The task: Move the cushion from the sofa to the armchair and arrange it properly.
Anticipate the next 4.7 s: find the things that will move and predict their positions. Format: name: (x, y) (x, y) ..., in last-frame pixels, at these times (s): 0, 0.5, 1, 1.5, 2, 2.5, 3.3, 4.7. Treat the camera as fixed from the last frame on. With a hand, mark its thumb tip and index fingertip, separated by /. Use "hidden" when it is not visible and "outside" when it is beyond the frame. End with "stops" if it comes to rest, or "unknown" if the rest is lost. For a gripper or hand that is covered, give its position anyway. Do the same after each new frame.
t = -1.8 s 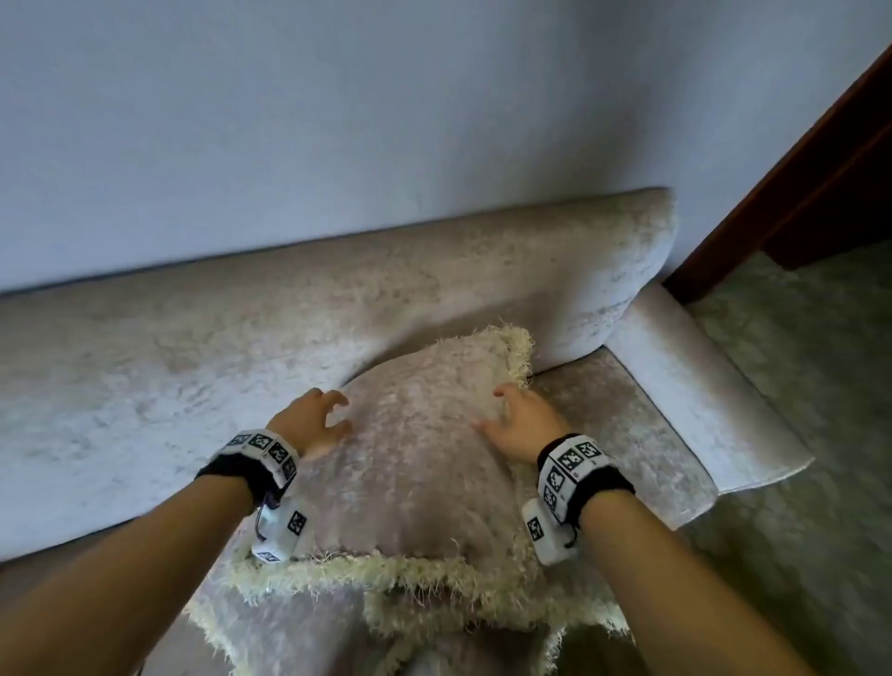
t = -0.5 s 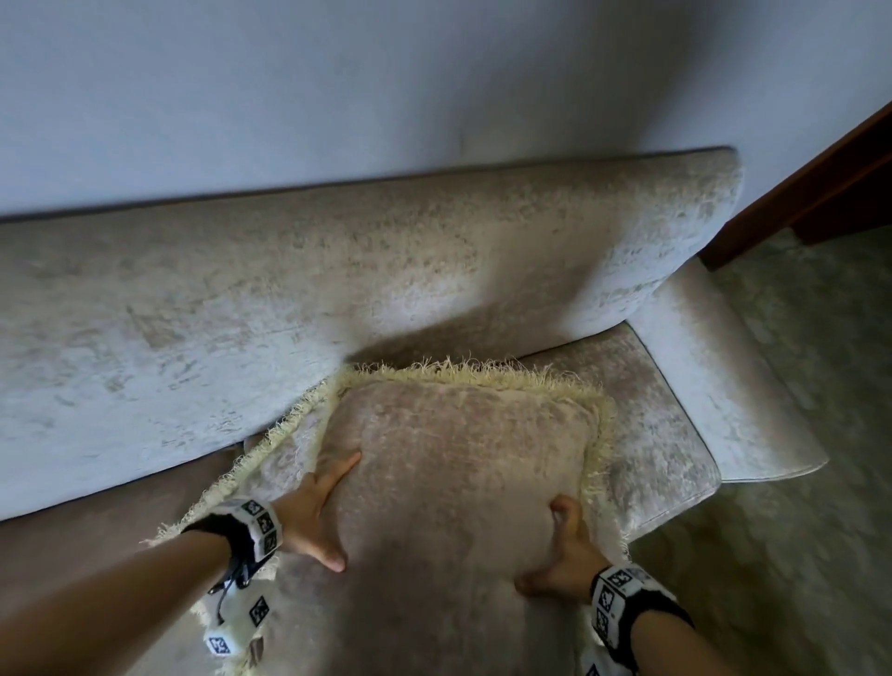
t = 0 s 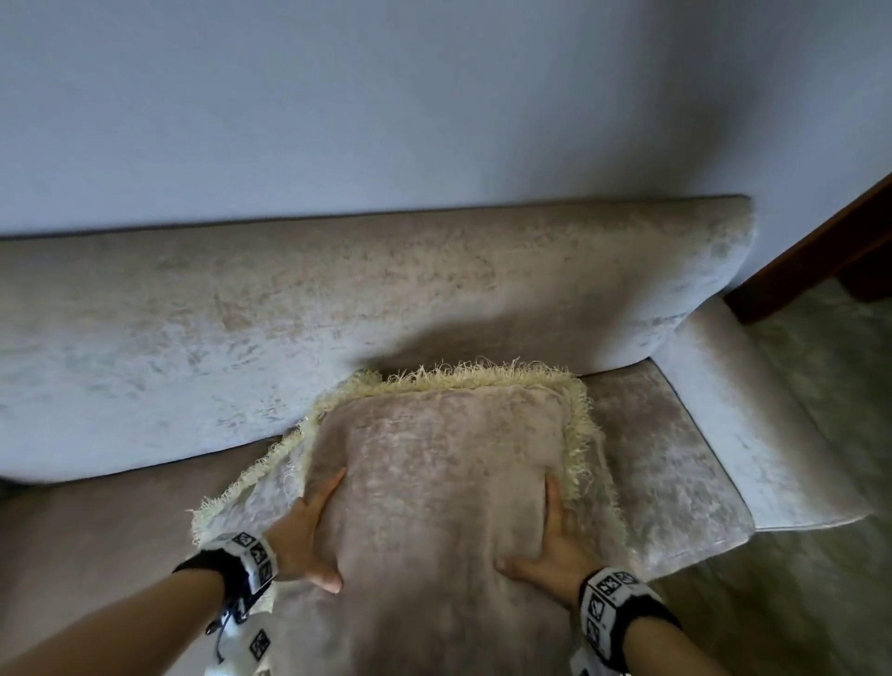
fringed beige velvet cushion: (439, 537) outside hidden hidden hidden hidden hidden hidden
left hand: (350, 593)/(341, 462) outside unknown
right hand: (492, 559)/(555, 468) (365, 641)/(361, 505) outside unknown

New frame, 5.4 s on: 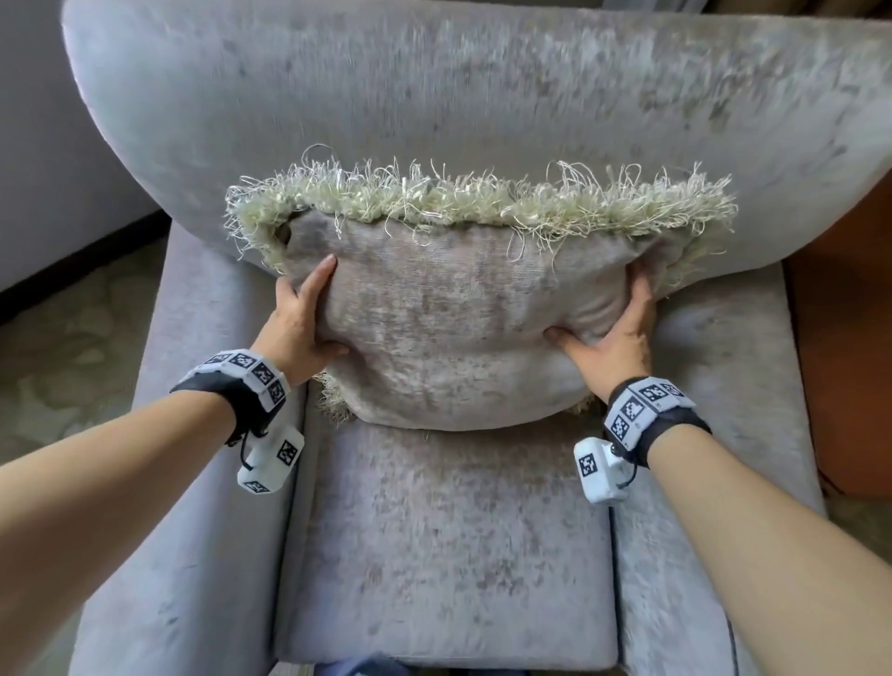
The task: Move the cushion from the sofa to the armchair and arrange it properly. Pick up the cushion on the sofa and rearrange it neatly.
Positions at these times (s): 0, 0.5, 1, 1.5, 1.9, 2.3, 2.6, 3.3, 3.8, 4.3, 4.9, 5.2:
fringed beige velvet cushion: (467, 314) (448, 325) (426, 352) (426, 352) (426, 352) hidden hidden hidden hidden hidden hidden hidden
left hand: (347, 352)/(329, 257) (307, 351)/(305, 257) (296, 366)/(298, 282) outside unknown
right hand: (552, 330)/(638, 265) (592, 337)/(615, 284) (632, 384)/(661, 327) outside unknown

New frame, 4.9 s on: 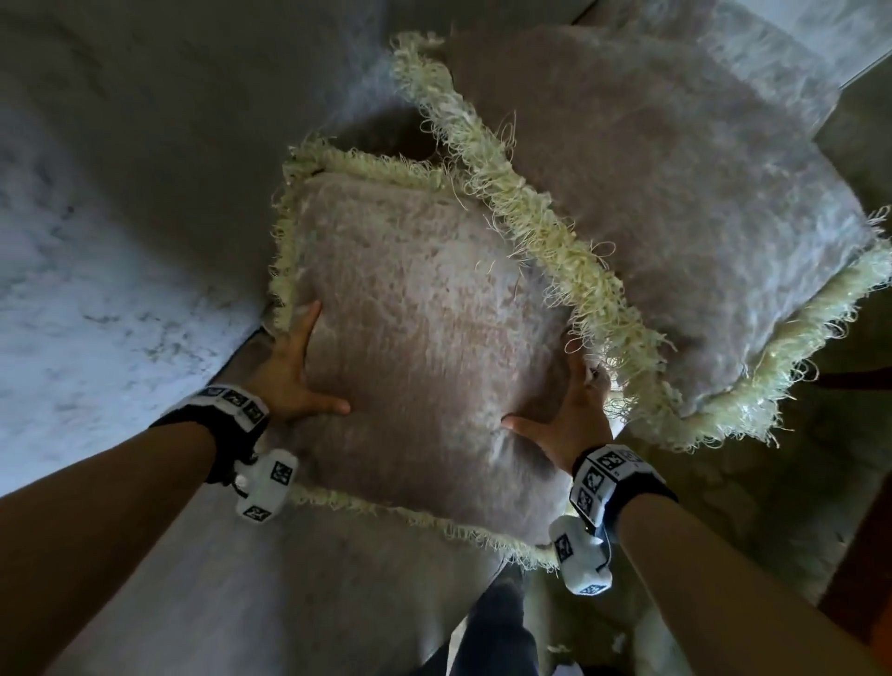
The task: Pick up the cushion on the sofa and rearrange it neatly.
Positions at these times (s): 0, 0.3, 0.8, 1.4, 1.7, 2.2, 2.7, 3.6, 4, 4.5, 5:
fringed beige velvet cushion: (425, 355) (411, 385) (300, 605) (300, 615) (307, 608) (76, 498) (85, 465) (77, 464) (57, 419) (64, 427) (130, 454)
left hand: (352, 405)/(315, 296) (331, 451)/(286, 344) outside/(90, 675) outside outside outside outside outside outside outside outside
right hand: (508, 420)/(575, 353) (508, 438)/(558, 350) (372, 598)/(364, 484) (307, 615)/(320, 474) (295, 605)/(312, 477) (99, 523)/(2, 440) (126, 494)/(76, 417) (51, 484)/outside (46, 445)/outside (66, 463)/(18, 379) outside

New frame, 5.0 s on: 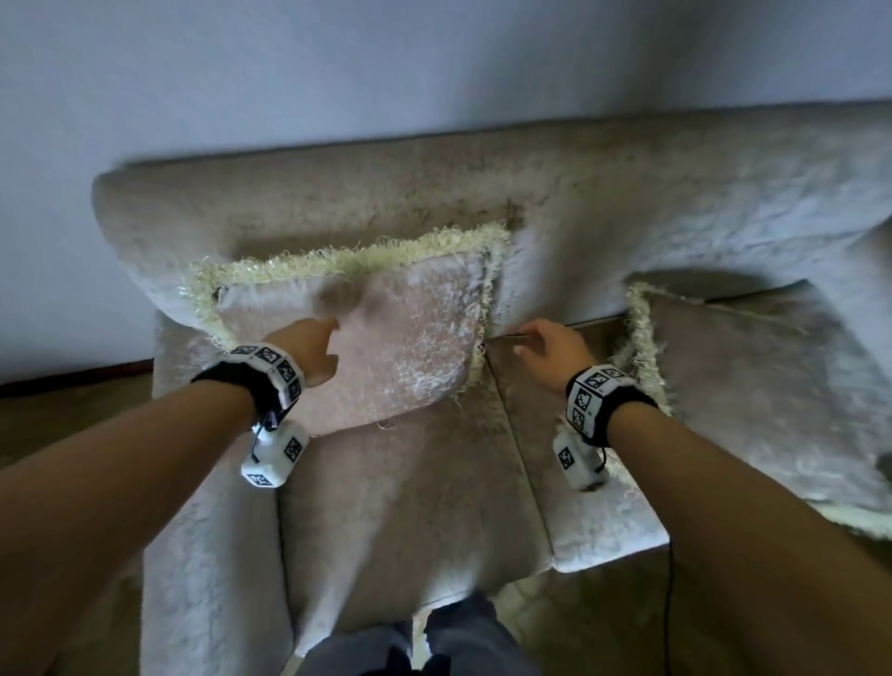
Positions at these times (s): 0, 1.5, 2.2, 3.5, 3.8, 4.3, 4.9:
fringed beige velvet cushion: (760, 397) (760, 397) (773, 405) outside outside outside outside
left hand: (336, 354)/(334, 323) (770, 394)/(751, 355) (722, 421)/(689, 343) outside outside outside outside
right hand: (514, 346)/(520, 334) outside (834, 411)/(815, 382) outside outside outside outside

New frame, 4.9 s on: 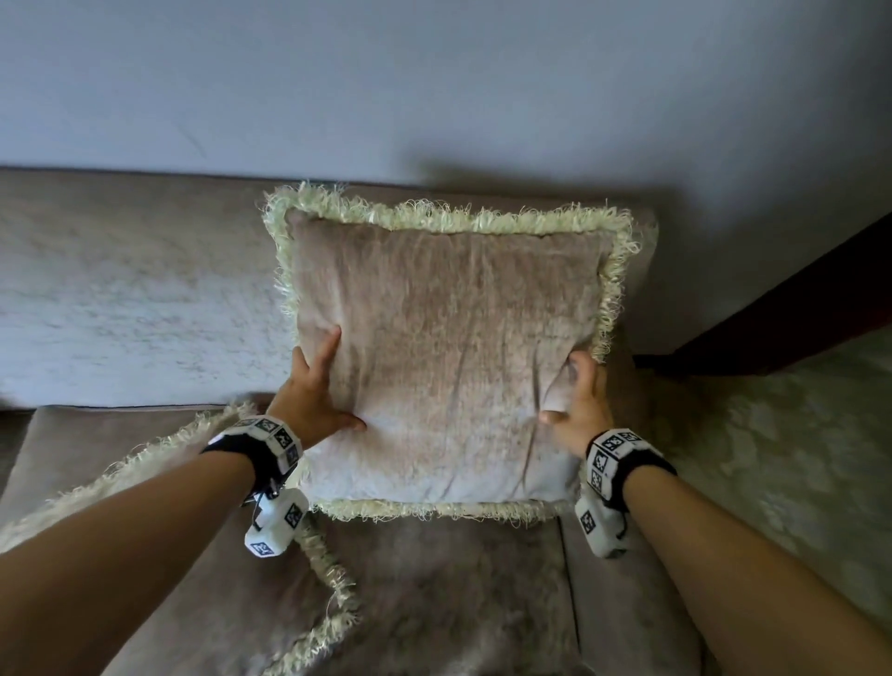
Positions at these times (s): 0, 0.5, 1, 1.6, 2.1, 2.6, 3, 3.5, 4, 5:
fringed beige velvet cushion: (449, 362) (440, 353) (442, 366) (446, 375) (454, 359) (450, 367) (450, 369) (453, 365) (462, 379) (462, 379)
left hand: (368, 433)/(339, 322) (354, 442)/(335, 387) (353, 432)/(332, 396) (352, 437)/(322, 396) (373, 421)/(350, 371) (374, 428)/(350, 373) (377, 435)/(358, 383) (377, 446)/(381, 395) (307, 479)/(306, 445) outside
right hand: (547, 417)/(565, 355) (513, 403)/(522, 368) (503, 415)/(528, 382) (495, 413)/(542, 384) (507, 399)/(554, 369) (500, 407)/(540, 377) (501, 419)/(531, 384) (498, 426)/(518, 389) (443, 458)/(447, 443) (192, 517)/(205, 486)

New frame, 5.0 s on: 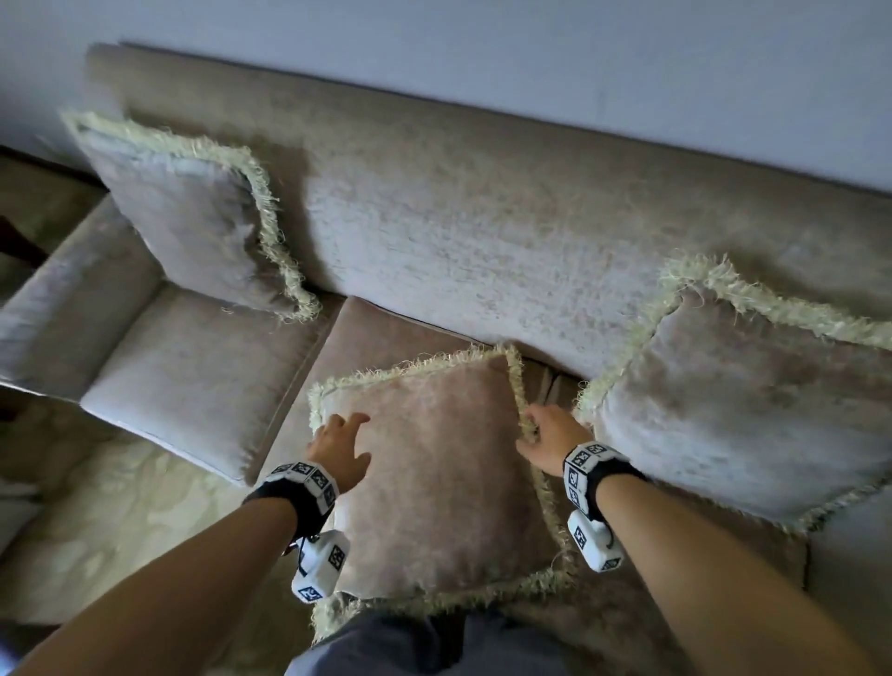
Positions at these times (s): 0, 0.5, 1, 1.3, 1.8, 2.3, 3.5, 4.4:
fringed beige velvet cushion: (439, 481) (439, 481) (414, 467) (418, 470) (418, 419) (440, 243) (434, 268) (431, 273)
left hand: (370, 453)/(367, 416) (354, 456)/(350, 412) (361, 475)/(342, 409) (368, 473)/(344, 406) (358, 420)/(349, 352) (345, 251)/(335, 180) (341, 306)/(333, 273) (350, 323)/(344, 282)
right hand: (517, 441)/(522, 418) (484, 452)/(503, 417) (464, 463)/(492, 409) (471, 464)/(502, 411) (478, 436)/(512, 390) (477, 315)/(536, 282) (464, 328)/(514, 303) (488, 346)/(521, 322)

